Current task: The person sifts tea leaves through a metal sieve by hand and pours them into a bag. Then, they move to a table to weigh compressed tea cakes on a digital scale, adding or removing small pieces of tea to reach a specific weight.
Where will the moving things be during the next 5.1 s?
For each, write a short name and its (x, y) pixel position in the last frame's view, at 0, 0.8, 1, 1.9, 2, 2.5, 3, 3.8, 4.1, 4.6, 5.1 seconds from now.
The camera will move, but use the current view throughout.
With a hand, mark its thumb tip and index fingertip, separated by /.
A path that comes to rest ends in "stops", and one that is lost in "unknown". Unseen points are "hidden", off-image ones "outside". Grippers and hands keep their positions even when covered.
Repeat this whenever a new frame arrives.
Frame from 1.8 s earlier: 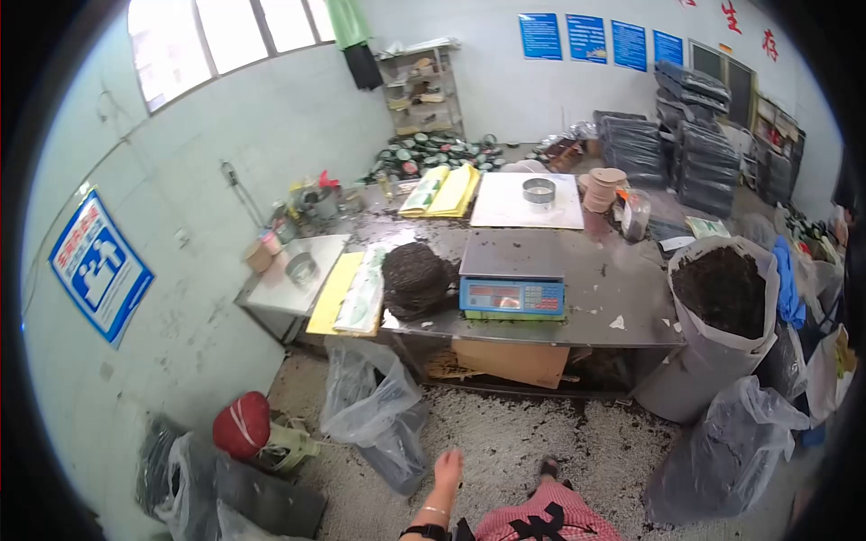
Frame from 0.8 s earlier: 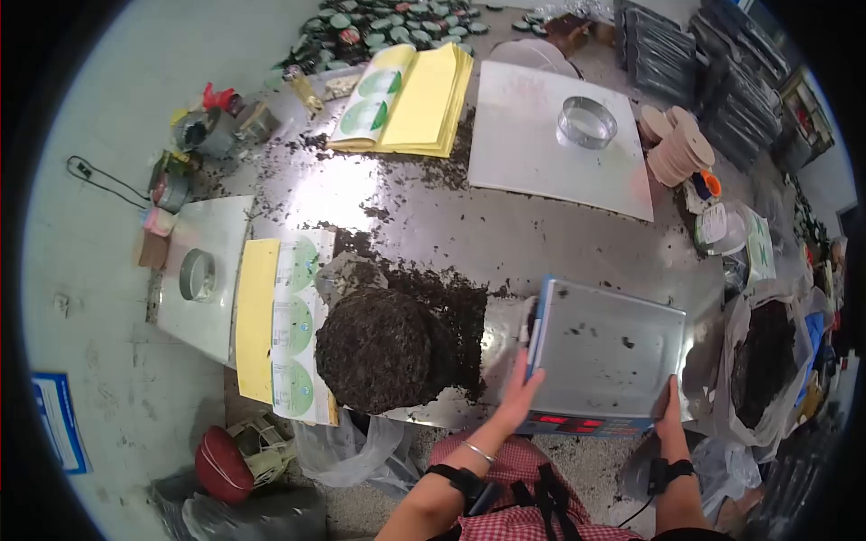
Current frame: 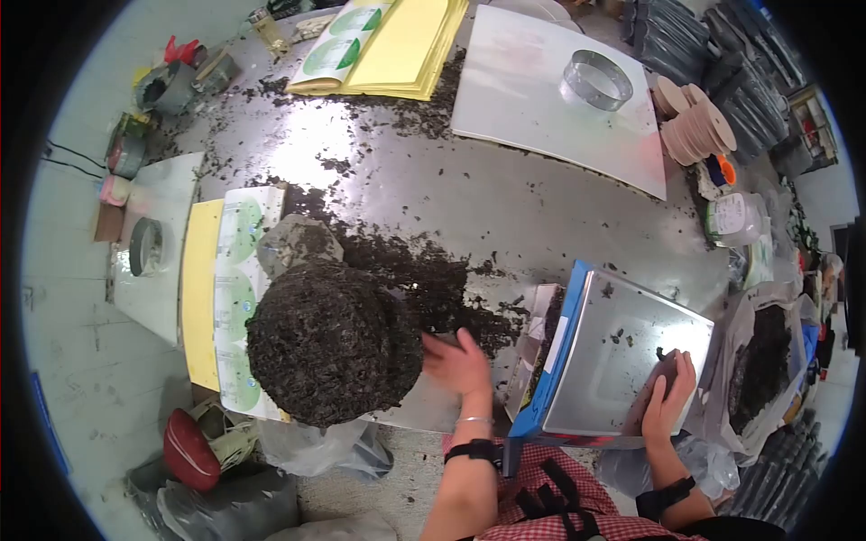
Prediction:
left hand: (464, 329)/(418, 330) (223, 305)/(215, 261) (225, 241)/(207, 223) (240, 244)/(219, 225) (237, 242)/(216, 222) (235, 238)/(218, 221) (238, 240)/(219, 225) (238, 242)/(218, 224) (239, 245)/(218, 225) (235, 242)/(217, 225) (242, 249)/(220, 230)
right hand: (663, 377)/(680, 353) (391, 216)/(388, 181) (334, 178)/(327, 152) (341, 219)/(312, 221) (363, 241)/(338, 237) (416, 100)/(432, 79) (447, 54)/(452, 44) (381, 164)/(360, 150) (325, 125)/(312, 111) (256, 74)/(251, 62) (303, 187)/(287, 187)

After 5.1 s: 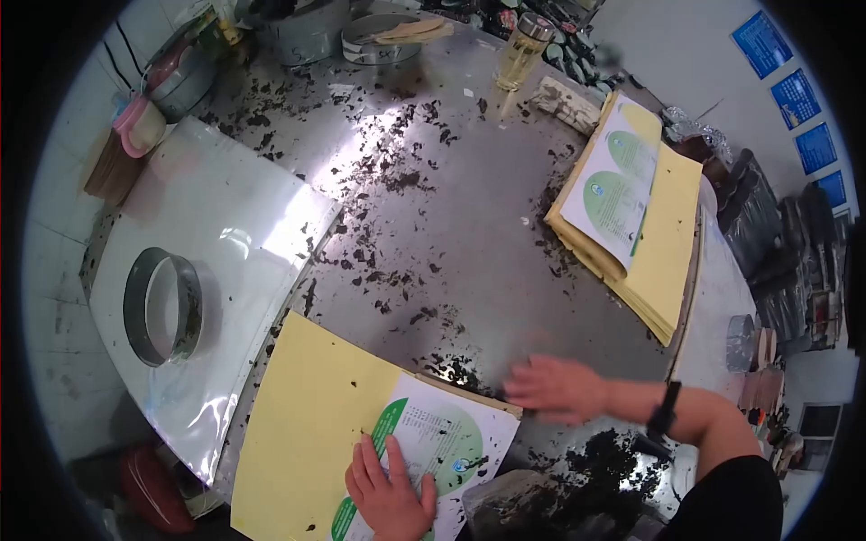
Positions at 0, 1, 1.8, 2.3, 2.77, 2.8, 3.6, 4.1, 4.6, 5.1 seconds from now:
left hand: (427, 479)/(389, 440) (421, 480)/(386, 439) (551, 446)/(561, 402) (613, 476)/(639, 451) (638, 520)/(649, 507) (643, 514)/(654, 498) outside outside outside outside
right hand: (541, 418)/(515, 405) (537, 304)/(520, 271) (677, 464)/(688, 446) (651, 530)/(664, 511) outside/(635, 538) outside/(639, 534) (582, 512)/(583, 495) (558, 521)/(545, 512) outside outside

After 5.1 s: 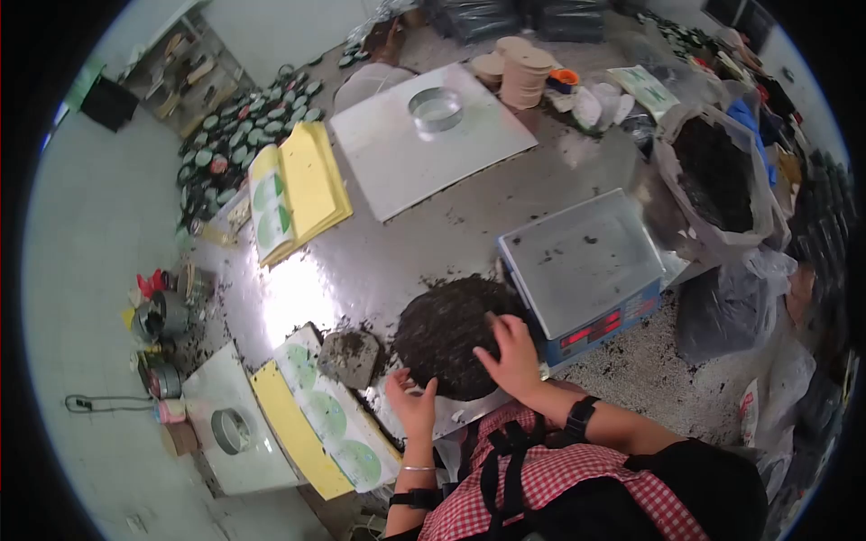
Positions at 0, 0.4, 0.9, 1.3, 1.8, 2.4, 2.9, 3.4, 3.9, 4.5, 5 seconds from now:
round dark compressed tea cake: (453, 341) (451, 345) (459, 328) (466, 332) (553, 230) (562, 173) (530, 192) (527, 201) hidden hidden hidden
round dark compressed tea cake: hidden hidden hidden hidden hidden (463, 333) (442, 341) (432, 333) (599, 240) (616, 262) (601, 253)
left hand: (433, 382)/(404, 371) (416, 371)/(398, 368) (489, 366)/(443, 347) (445, 368)/(431, 356) (489, 295)/(491, 295) (488, 326)/(479, 318) (441, 364)/(399, 378) (432, 371)/(402, 365) (600, 302)/(619, 264) (551, 333)/(513, 294) (609, 300)/(579, 245)
right hand: (478, 350)/(492, 315) (470, 348)/(466, 330) (604, 222)/(600, 196) (614, 269)/(608, 241) (625, 217)/(595, 215) (610, 176)/(623, 156) (551, 180)/(561, 156) (541, 193)/(534, 177) (647, 319)/(645, 288) (673, 283)/(679, 259) (605, 273)/(606, 266)

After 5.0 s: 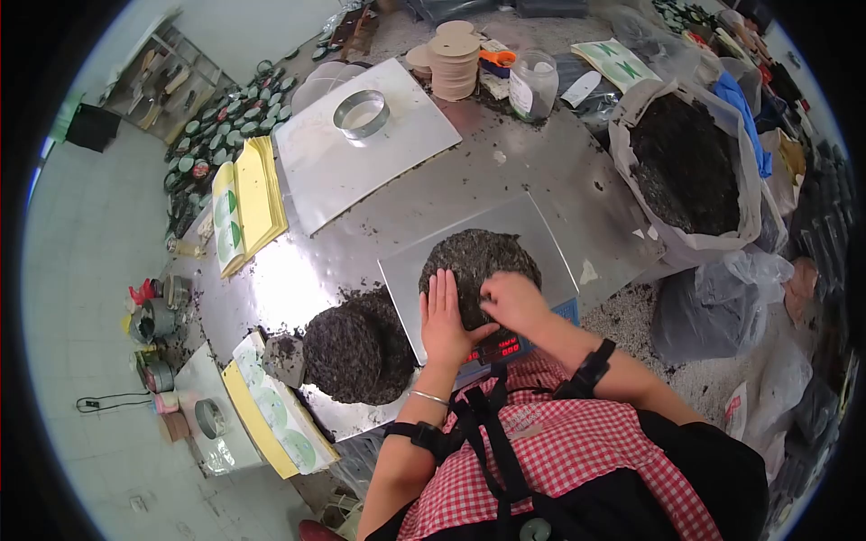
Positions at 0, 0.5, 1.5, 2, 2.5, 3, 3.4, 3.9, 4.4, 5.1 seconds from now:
round dark compressed tea cake: hidden hidden (674, 188) (664, 183) (566, 217) (490, 193) (492, 243) (456, 266) stops
round dark compressed tea cake: (479, 277) (485, 286) (615, 225) (592, 236) stops
round dark compressed tea cake: (342, 353) (342, 353) (342, 353) (342, 353) (342, 353) (342, 353) (342, 353) (323, 359) (458, 315) (468, 310)
left hand: (492, 328)/(448, 271) (480, 322)/(427, 277) (565, 233)/(548, 209) (508, 262)/(505, 260) (548, 224)/(545, 220) (469, 244)/(459, 242) (330, 369)/(297, 390) (323, 389)/(305, 378) (442, 328)/(430, 314) (457, 336)/(439, 323)
right hand: (484, 300)/(486, 291) (628, 234)/(633, 222) (643, 236)/(636, 232) (666, 209)/(662, 214) (605, 248)/(598, 248) (531, 202)/(537, 177) (539, 272)/(508, 250) (519, 327)/(527, 320) (476, 282)/(468, 273) (585, 108)/(586, 110)

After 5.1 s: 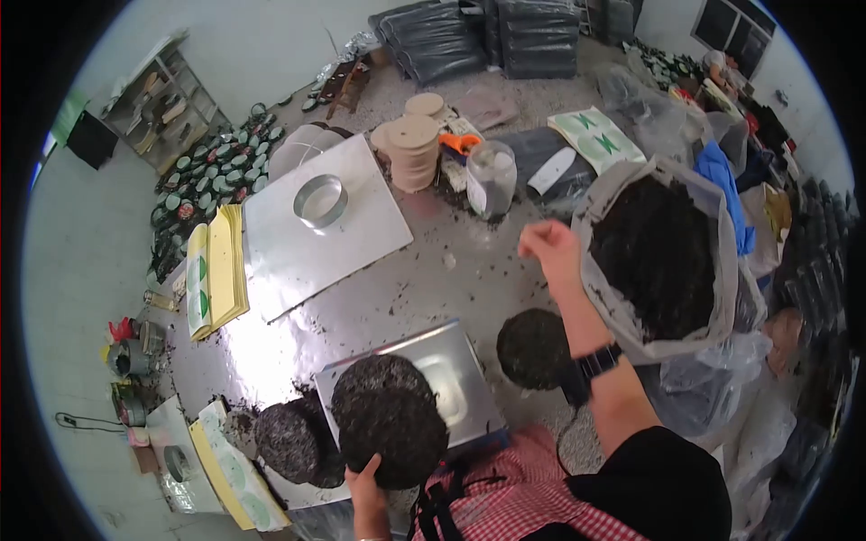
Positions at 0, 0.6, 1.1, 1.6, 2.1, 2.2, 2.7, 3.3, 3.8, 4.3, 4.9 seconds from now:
round dark compressed tea cake: (392, 433) (386, 435) (321, 410) (360, 436) (371, 421) (376, 418) (389, 406) (392, 410) (392, 410) (399, 413) (422, 390)
clear plastic jar with white label: (490, 180) (496, 192) (525, 240) stops
left hand: (379, 457)/(366, 441) (374, 463)/(355, 445) (351, 448)/(340, 430) (284, 464)/(263, 450) (343, 452)/(299, 429) (398, 446)/(342, 399) (407, 441)/(352, 398) (406, 454)/(347, 403) (310, 445)/(302, 427) (369, 415)/(352, 408) (284, 459)/(264, 470)
right hand: (525, 234)/(527, 236) (501, 200)/(504, 197) (551, 306)/(550, 290) (386, 426)/(372, 405) (378, 417)/(370, 395) (370, 422)/(367, 395) (381, 442)/(389, 427) (513, 318)/(518, 313) (445, 384)/(444, 369) (423, 406)/(442, 378) (453, 369)/(451, 351)

